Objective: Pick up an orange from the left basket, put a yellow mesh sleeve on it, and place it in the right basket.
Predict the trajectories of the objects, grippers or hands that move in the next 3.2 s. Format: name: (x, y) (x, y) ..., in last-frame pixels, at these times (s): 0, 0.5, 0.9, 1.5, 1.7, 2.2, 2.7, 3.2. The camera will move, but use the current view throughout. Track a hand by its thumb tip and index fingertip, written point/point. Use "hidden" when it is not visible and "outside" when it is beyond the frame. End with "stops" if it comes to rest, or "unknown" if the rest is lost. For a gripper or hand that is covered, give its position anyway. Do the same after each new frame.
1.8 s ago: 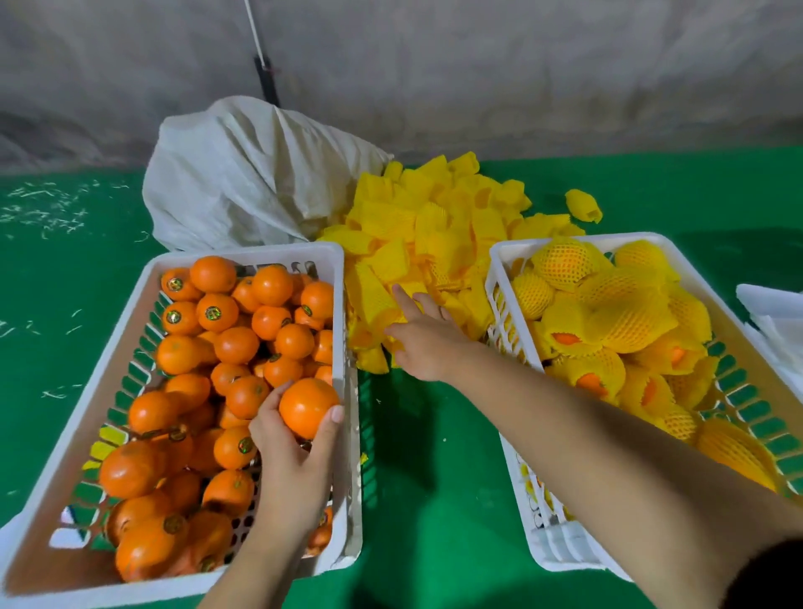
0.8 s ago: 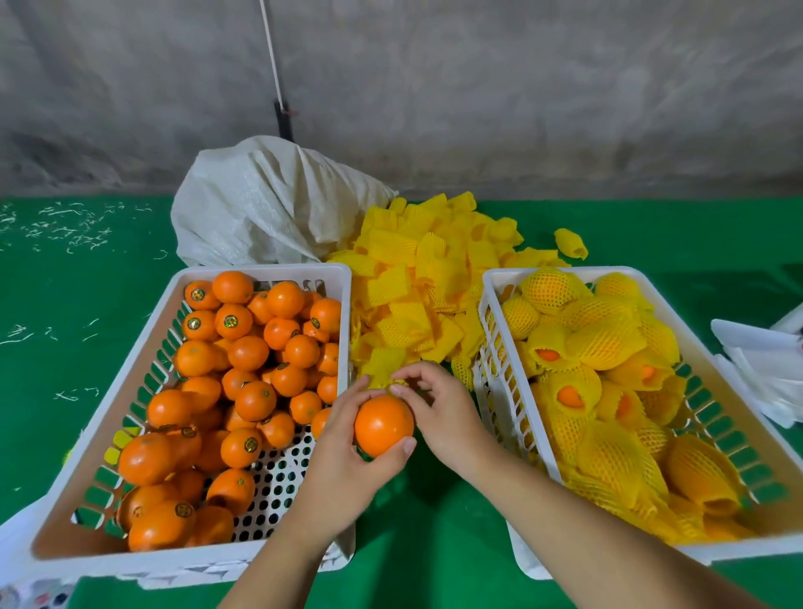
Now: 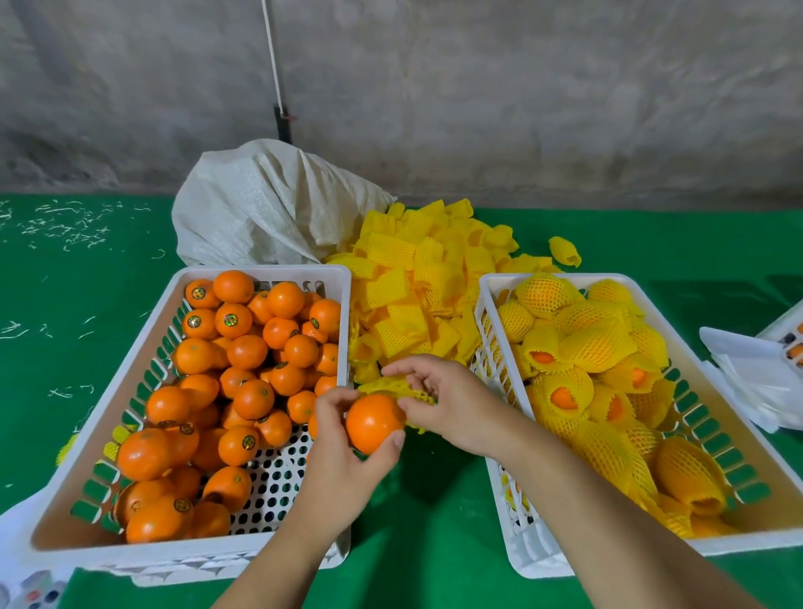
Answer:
orange: (375, 422) (344, 414) (343, 408) (346, 408) (347, 399) (333, 406) (365, 408) (341, 405)
yellow mesh sleeve: (399, 390) (355, 384) (347, 365) (364, 379) (372, 378) (351, 382) (363, 390) (350, 399)
left hand: (405, 435)/(360, 386) (365, 425)/(345, 386) (369, 403)/(345, 373) (315, 383)/(349, 371) (353, 402)/(348, 377) (357, 408)/(315, 392) (379, 416)/(347, 385) (354, 411)/(325, 391)
right hand: (396, 399)/(381, 372) (387, 431)/(361, 386) (377, 404)/(381, 364) (385, 420)/(381, 416) (376, 425)/(381, 417) (381, 417)/(376, 406) (390, 402)/(388, 377) (384, 419)/(382, 406)

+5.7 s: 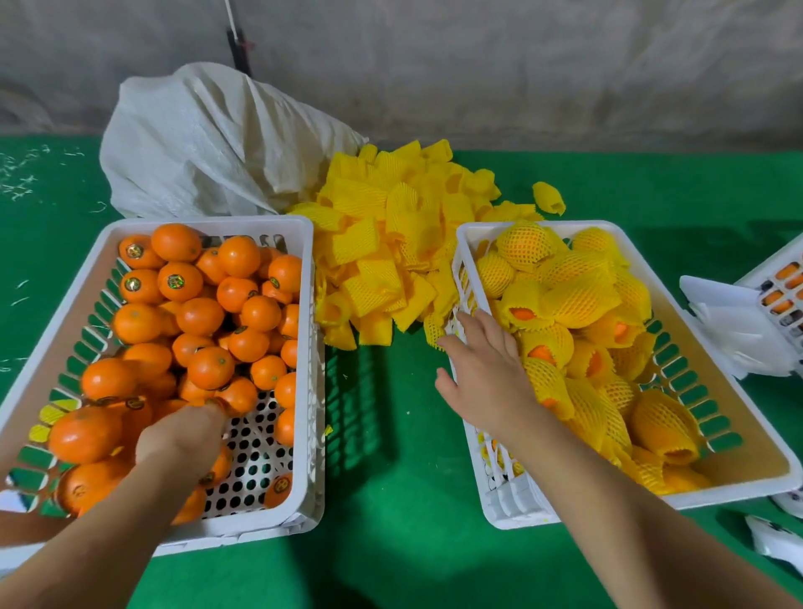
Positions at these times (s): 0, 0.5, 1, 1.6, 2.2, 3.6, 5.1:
orange: (215, 462) (231, 451) (245, 441) (283, 394) (306, 413) (282, 406) (298, 407)
yellow mesh sleeve: hidden hidden hidden (357, 370) (314, 371) (257, 389) (264, 398)
right hand: (439, 369)/(441, 341) (447, 330)/(446, 304) (439, 317)/(435, 298) (378, 361)/(376, 363) (345, 389)/(335, 379) (330, 407)/(322, 392) (338, 399)/(334, 358)

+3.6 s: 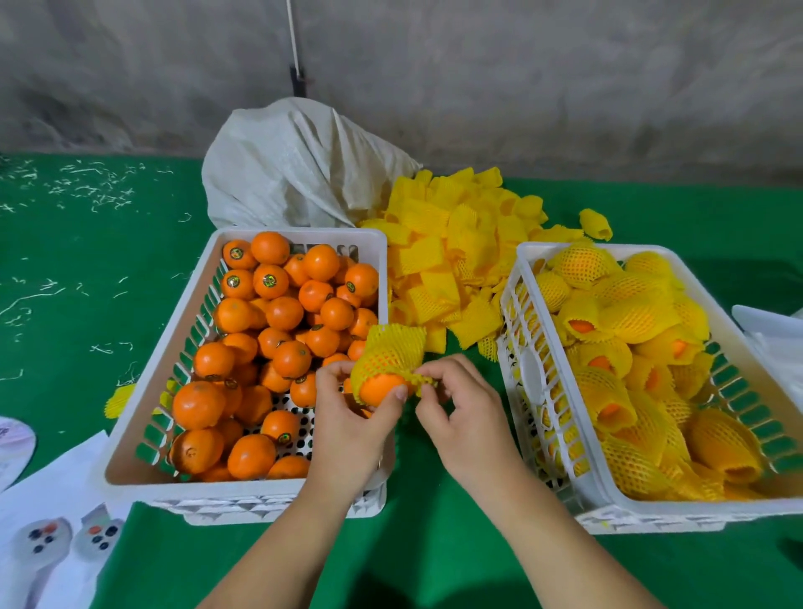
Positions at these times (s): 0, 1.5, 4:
orange: (384, 384) (401, 377) hidden
orange with sticker: (280, 428) (280, 428) (310, 383)
left hand: (403, 385)/(365, 367) (420, 390)/(374, 355) (327, 381)/(315, 358)
right hand: (424, 388)/(416, 375) (432, 381)/(428, 346) (541, 408)/(561, 367)

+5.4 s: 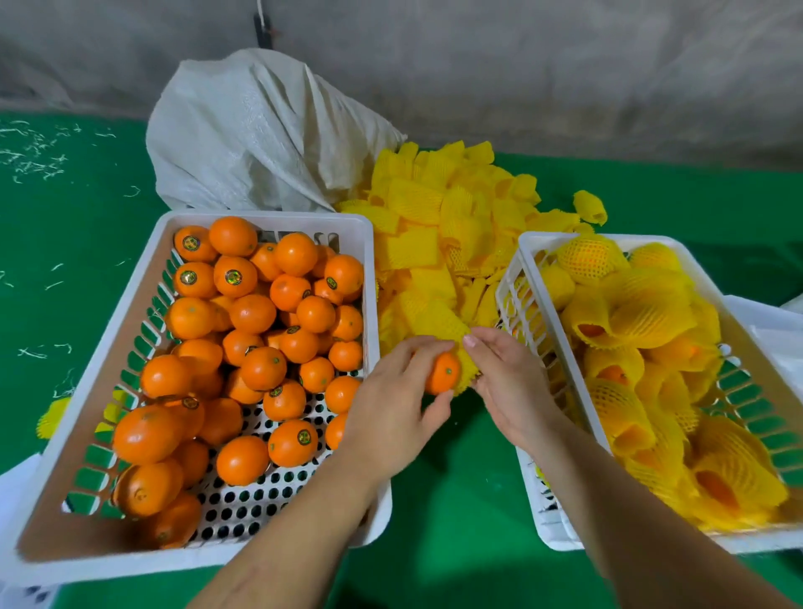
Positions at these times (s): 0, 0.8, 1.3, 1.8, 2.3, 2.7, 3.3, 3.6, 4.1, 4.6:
orange with sticker: (439, 372) (376, 414) (387, 408) (416, 427) (367, 408) (394, 403) (362, 393) (362, 393) (381, 401) (385, 389)
yellow mesh sleeve: (449, 339) (411, 413) (429, 395) (430, 382) (388, 393) (404, 375) (379, 372) (384, 378) (393, 378) (387, 362)
left hand: (452, 393)/(449, 343) (389, 401)/(386, 373) (396, 411)/(381, 361) (429, 433)/(423, 393) (394, 414)/(379, 381) (395, 418)/(397, 370) (348, 397)/(368, 366) (360, 403)/(373, 378) (376, 425)/(371, 373) (385, 414)/(367, 373)
right hand: (466, 333)/(459, 326) (424, 405)/(411, 381) (436, 382)/(438, 384) (433, 387)/(437, 382) (394, 454)/(387, 435) (397, 443)/(411, 381) (411, 403)/(410, 391) (395, 430)/(390, 400) (438, 406)/(431, 389) (444, 401)/(438, 391)

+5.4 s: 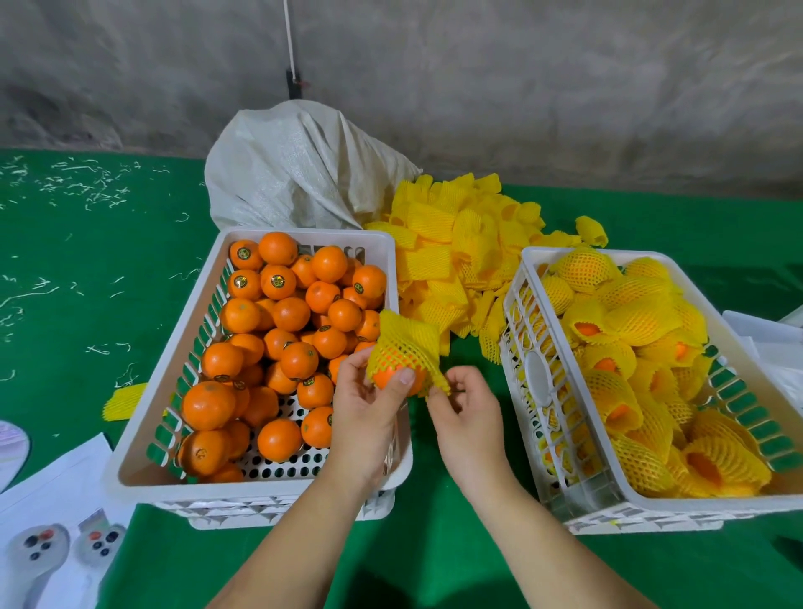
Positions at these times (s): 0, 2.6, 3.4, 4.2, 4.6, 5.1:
orange with sticker: (400, 372) (695, 415) stops
yellow mesh sleeve: (408, 350) (700, 406) stops
orange with sticker: (319, 427) (344, 415) (404, 340) (404, 344) (420, 387) (420, 394)
left hand: (407, 378)/(390, 353) (357, 420)/(332, 394) (429, 365)/(385, 341) (413, 357)/(391, 321) (440, 407)/(412, 346) (438, 404)/(421, 361)
right hand: (429, 390)/(433, 384) (538, 401)/(545, 334) (463, 342)/(455, 316) (431, 334)/(426, 335) (435, 356)/(441, 353) (431, 356)/(434, 347)

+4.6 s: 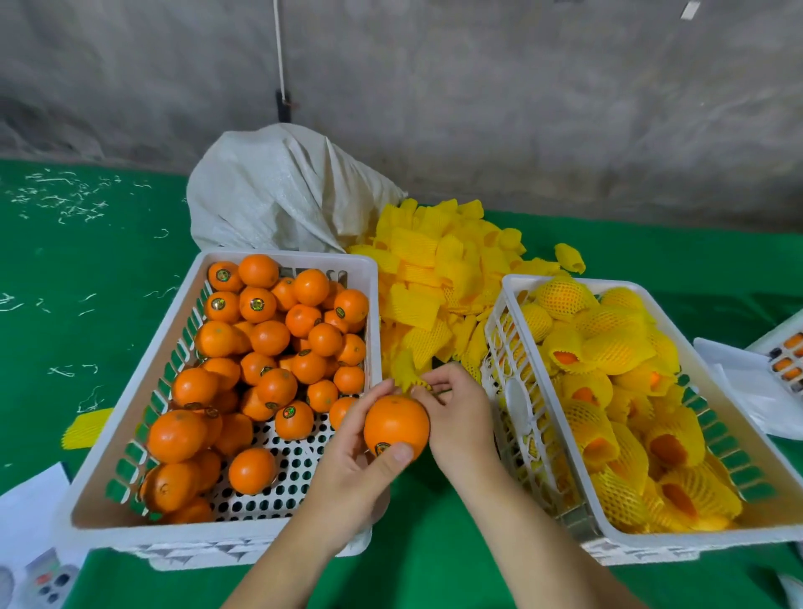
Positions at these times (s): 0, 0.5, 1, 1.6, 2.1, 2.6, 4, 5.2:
orange with sticker: (397, 427) (398, 430) (389, 424) (362, 417) (355, 401) (374, 408) (397, 418) (639, 409)
yellow mesh sleeve: (409, 369) (413, 372) (409, 368) (367, 376) (380, 382) (386, 381) (397, 421) (639, 407)
left hand: (417, 444)/(391, 378) (416, 439)/(400, 392) (413, 433)/(396, 391) (369, 413)/(372, 381) (374, 401)/(353, 376) (392, 414)/(361, 374) (419, 428)/(379, 377) unknown
right hand: (415, 386)/(420, 384) (411, 386)/(414, 377) (416, 393)/(412, 387) (376, 423)/(375, 395) (400, 417)/(391, 404) (403, 422)/(403, 410) (388, 392)/(383, 371) (484, 412)/(504, 350)

